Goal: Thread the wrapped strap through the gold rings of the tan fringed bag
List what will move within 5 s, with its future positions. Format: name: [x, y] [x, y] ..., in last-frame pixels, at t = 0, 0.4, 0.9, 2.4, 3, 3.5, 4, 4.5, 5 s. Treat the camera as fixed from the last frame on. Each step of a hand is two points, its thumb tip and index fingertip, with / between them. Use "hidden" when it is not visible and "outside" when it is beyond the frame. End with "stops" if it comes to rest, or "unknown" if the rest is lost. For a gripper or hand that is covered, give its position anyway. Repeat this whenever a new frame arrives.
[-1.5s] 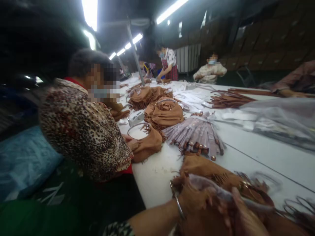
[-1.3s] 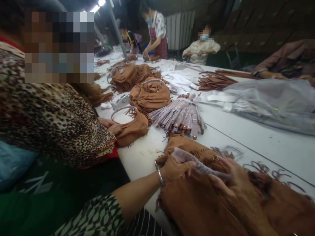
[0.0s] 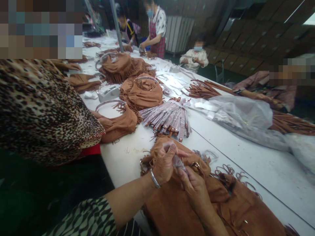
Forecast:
tan fringed bag: [177, 200] [177, 200] [177, 200] [173, 224] [152, 221] [176, 208] [175, 235] [163, 228] [163, 218]
plastic-wrapped strap: [178, 162] [186, 164] [210, 170] [218, 197] [197, 225] outside outside [210, 228] [211, 221]
left hand: [176, 145]/[177, 156] [188, 158]/[197, 170] [218, 172]/[217, 178] [178, 208]/[201, 197] [175, 223]/[187, 184] [172, 227]/[180, 229] [184, 224]/[191, 228] [188, 225]/outside [190, 219]/outside
right hand: [179, 168]/[178, 178] [189, 171]/[184, 162] [209, 155]/[203, 159] [208, 191]/[204, 188] [190, 208]/[191, 209] outside outside/[193, 235] outside outside

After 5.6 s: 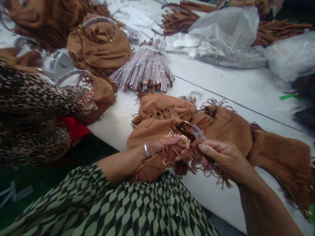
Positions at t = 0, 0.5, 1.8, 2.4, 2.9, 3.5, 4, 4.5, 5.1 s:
tan fringed bag: [154, 146] [153, 143] [153, 144] [153, 143] [152, 142] [151, 143] [149, 143] [149, 143] [147, 144]
plastic-wrapped strap: [199, 134] [207, 129] hidden [198, 137] [196, 141] [200, 141] [199, 140] [203, 139] [192, 147]
left hand: [181, 138]/[187, 146] [186, 140]/[186, 151] [189, 148]/[181, 157] [187, 145]/[181, 157] [188, 148]/[184, 162] [187, 145]/[182, 159] [184, 145]/[180, 156] [184, 148]/[182, 157] [182, 154]/[177, 153]
right hand: [198, 145]/[200, 158] [193, 151]/[195, 157] unknown

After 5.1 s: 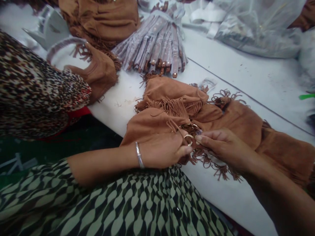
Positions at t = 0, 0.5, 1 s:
plastic-wrapped strap: [207, 141] [201, 142] [208, 129]

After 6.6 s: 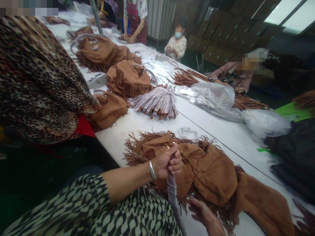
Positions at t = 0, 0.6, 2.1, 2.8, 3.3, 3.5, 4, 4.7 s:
tan fringed bag: [160, 157] [160, 157] [167, 160] [166, 161] [164, 165] [163, 166] [171, 168] [168, 167]
plastic-wrapped strap: [172, 190] [182, 199] [193, 189] [190, 187] [182, 179] [178, 179] [184, 152] [179, 173]
left hand: [179, 146]/[177, 156] [185, 177]/[178, 181] [172, 131]/[169, 132] [174, 145]/[176, 140] [172, 156]/[171, 148] [173, 159]/[171, 150] [173, 155]/[170, 153] [173, 156]/[171, 151]
right hand: [200, 201]/[190, 200] [182, 162]/[180, 168] [183, 157]/[180, 162] [183, 157]/[181, 163] [175, 153]/[177, 156] [173, 152]/[176, 158] [174, 149]/[180, 152] [175, 147]/[177, 149]

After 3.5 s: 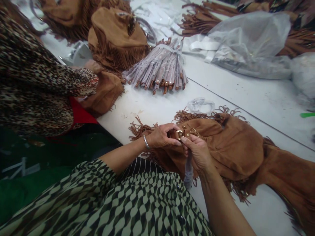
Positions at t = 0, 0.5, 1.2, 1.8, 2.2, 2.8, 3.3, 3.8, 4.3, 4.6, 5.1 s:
tan fringed bag: [170, 152] [179, 154] [176, 152] [182, 157] [173, 150] [175, 149] [179, 153] [177, 152] [177, 155] [179, 156] [179, 157]
plastic-wrapped strap: [188, 168] [196, 137] [190, 162] [210, 159] [185, 163] [188, 165] [196, 166] [190, 167] [195, 167] [201, 166] [199, 168]
left hand: [181, 144]/[180, 133] [181, 139]/[179, 136] [182, 140]/[180, 134] [181, 151]/[182, 138] [182, 139]/[179, 131] [184, 141]/[183, 130] [186, 146]/[179, 142] [185, 147]/[184, 136] [184, 149]/[179, 141] [184, 147]/[181, 140] [183, 151]/[179, 145]
right hand: [181, 137]/[186, 143] [181, 134]/[191, 138] [184, 130]/[187, 132] [181, 139]/[187, 142] [185, 128]/[187, 134] [185, 130]/[187, 135] [188, 136]/[190, 143] [184, 139]/[187, 145] [184, 139]/[188, 145] [189, 136]/[191, 147] [186, 135]/[190, 146]

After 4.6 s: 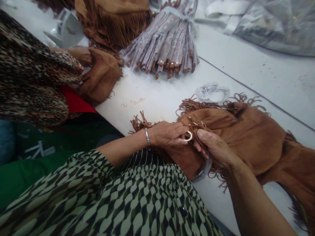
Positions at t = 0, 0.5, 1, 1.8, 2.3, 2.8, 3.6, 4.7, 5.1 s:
tan fringed bag: [182, 152] [182, 155] [183, 155] [186, 157] [189, 158] [179, 140] [177, 130] stops
plastic-wrapped strap: [207, 165] [204, 167] [202, 169] [206, 165] [211, 161] [215, 136] hidden [190, 134] [213, 143]
left hand: [188, 144]/[186, 134] [187, 148]/[183, 140] [187, 146]/[185, 140] [187, 153]/[191, 140] [187, 154]/[183, 141] [184, 115]/[179, 116] [203, 148]/[201, 139] [192, 128]/[184, 139] [223, 145]/[221, 144]
right hand: [196, 131]/[197, 143] [192, 130]/[195, 142] [191, 132]/[194, 144] [193, 149]/[200, 164] [195, 145]/[204, 158] [224, 111]/[217, 112] unknown

